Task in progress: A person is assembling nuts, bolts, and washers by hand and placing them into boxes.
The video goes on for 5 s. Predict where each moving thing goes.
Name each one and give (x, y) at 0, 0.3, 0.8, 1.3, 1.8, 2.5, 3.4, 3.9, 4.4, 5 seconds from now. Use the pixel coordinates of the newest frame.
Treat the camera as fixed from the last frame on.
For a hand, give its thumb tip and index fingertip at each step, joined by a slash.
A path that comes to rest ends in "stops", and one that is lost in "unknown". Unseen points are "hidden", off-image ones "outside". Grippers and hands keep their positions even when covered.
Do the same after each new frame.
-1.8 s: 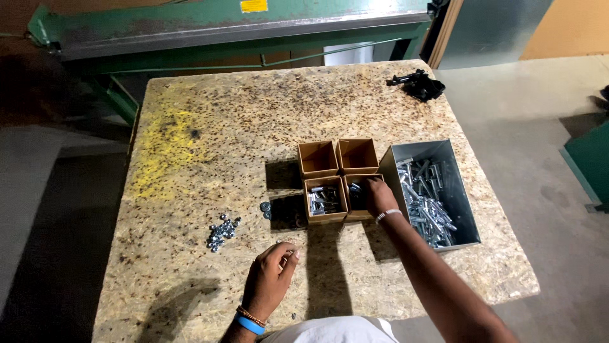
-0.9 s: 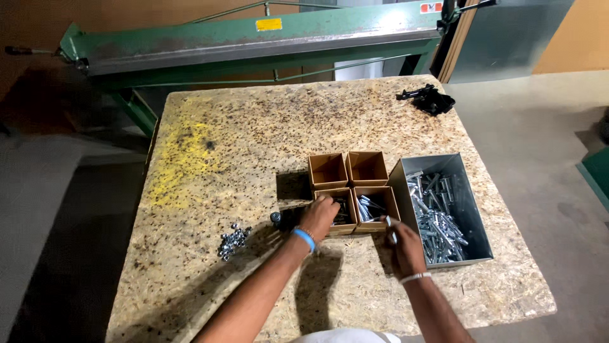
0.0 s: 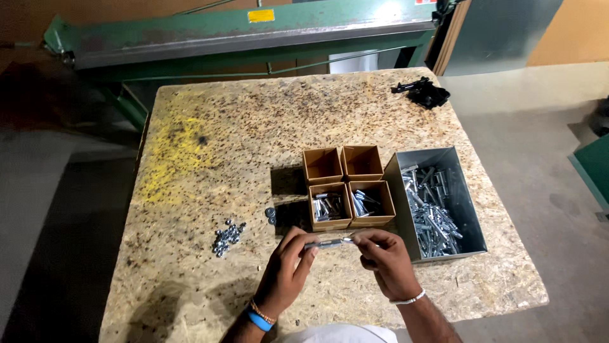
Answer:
silver threaded bolt: (348, 240) (331, 259) (326, 265) (341, 263) (324, 258) (324, 259) (329, 254) (326, 260) stops
silver metal sleeve: (324, 245) (314, 261) (327, 265) (343, 264) (327, 259) (327, 261) hidden hidden hidden hidden
flat steel washer: hidden hidden hidden (270, 212) (315, 256) (318, 254) (323, 253) (319, 260) stops
left hand: (314, 248)/(321, 242) (304, 264)/(309, 258) (289, 242)/(288, 235) (278, 223)/(279, 228) (308, 258)/(312, 251) (272, 240)/(271, 230) (313, 256)/(312, 246) (317, 265)/(317, 254) (315, 266)/(318, 261) (303, 264)/(312, 245)
right hand: (358, 239)/(356, 240) (339, 253)/(338, 259) (329, 261)/(330, 267) (342, 255)/(342, 261) (322, 257)/(330, 264) (322, 253)/(329, 259) (328, 255)/(335, 259) (324, 259)/(333, 264) stops

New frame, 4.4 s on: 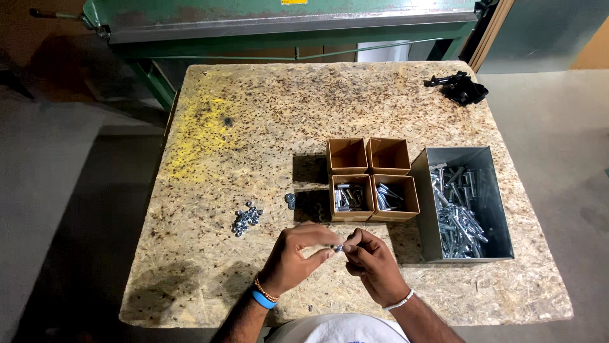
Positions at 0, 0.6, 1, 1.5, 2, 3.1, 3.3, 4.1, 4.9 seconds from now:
silver threaded bolt: (346, 249) (346, 244) (346, 245) (353, 247) (356, 244) (454, 223) hidden hidden hidden
silver threaded bolt: hidden hidden hidden hidden hidden hidden hidden (385, 182) (400, 230)
left hand: (338, 253)/(343, 248) (325, 250)/(337, 231) (331, 248)/(332, 239) (335, 239)/(332, 234) (336, 240)/(330, 254) (331, 236)/(335, 228) (325, 237)/(330, 229) (327, 231)/(323, 226) (336, 189)/(340, 190)
right hand: (344, 247)/(352, 253) (344, 245)/(352, 251) (344, 245)/(352, 251) (346, 245)/(352, 251) (349, 247)/(347, 240) (444, 222)/(453, 210) (417, 208)/(418, 195) (391, 191)/(391, 201) (406, 234)/(397, 232)

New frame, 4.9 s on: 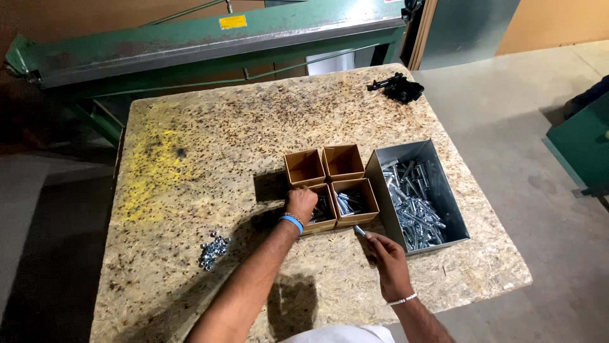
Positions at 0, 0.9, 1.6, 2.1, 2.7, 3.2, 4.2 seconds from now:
silver threaded bolt: (363, 234) (324, 256) (324, 261) (308, 268) (303, 270) (308, 264) (308, 262)
silver metal sleeve: hidden (288, 268) (288, 274) (293, 273) (306, 271) (310, 264) hidden
left hand: (301, 202)/(305, 203) (275, 280)/(272, 271) (276, 284)/(275, 276) (281, 283)/(280, 270) (298, 277)/(299, 262) (256, 222)/(255, 222) (297, 279)/(290, 256)
right hand: (369, 237)/(360, 237) (317, 259)/(316, 257) (318, 264)/(317, 263) (315, 266)/(304, 261) (304, 278)/(307, 276) (310, 266)/(316, 267) (310, 262)/(309, 261)

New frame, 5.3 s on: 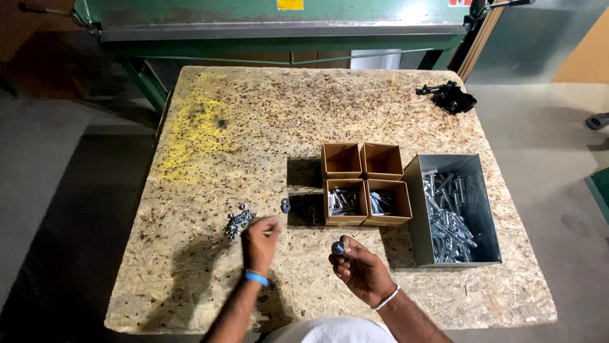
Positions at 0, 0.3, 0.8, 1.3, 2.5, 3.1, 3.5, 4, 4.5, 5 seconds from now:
silver threaded bolt: (342, 252) (339, 251) (339, 253) (340, 252) (353, 257) (353, 263) (383, 240) (450, 225) hidden hidden
silver metal sleeve: (345, 255) hidden hidden hidden (359, 258) (376, 247) (385, 242) (450, 225) hidden hidden
flat steel washer: (338, 248) (336, 249) (335, 251) (334, 251) (341, 255) (349, 263) (376, 237) hidden hidden hidden
small steel hex nut: hidden (331, 247) (333, 251) (331, 251) (337, 255) (346, 262) (374, 236) hidden hidden hidden
left hand: (275, 226)/(275, 220) (330, 248)/(331, 239) (336, 254)/(334, 249) (327, 254)/(328, 244) (335, 254)/(330, 262) (344, 264)/(340, 266) (335, 261)/(336, 243) (314, 260)/(317, 244) (288, 258)/(288, 250) (294, 259)/(292, 259)
right hand: (343, 253)/(347, 254) (339, 253)/(344, 255) (338, 253)/(343, 253) (337, 255)/(343, 256) (344, 258)/(348, 259) (354, 263)/(357, 267) (385, 250)/(379, 245) (439, 232)/(448, 223) (372, 224)/(371, 218) (385, 196)/(382, 200)

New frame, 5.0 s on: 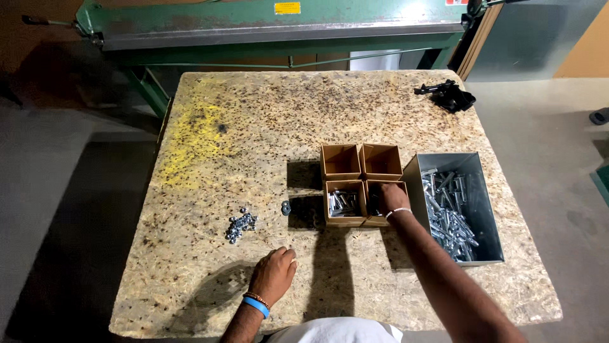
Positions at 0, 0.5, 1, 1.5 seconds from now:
silver threaded bolt: hidden (394, 184) (402, 245) (392, 234)
left hand: (294, 261)/(292, 261) (337, 223)/(332, 220) (338, 202)/(341, 204) (353, 205)/(347, 203)
right hand: (385, 195)/(382, 200) (387, 195)/(389, 186) (406, 240)/(399, 238) (391, 231)/(387, 224)

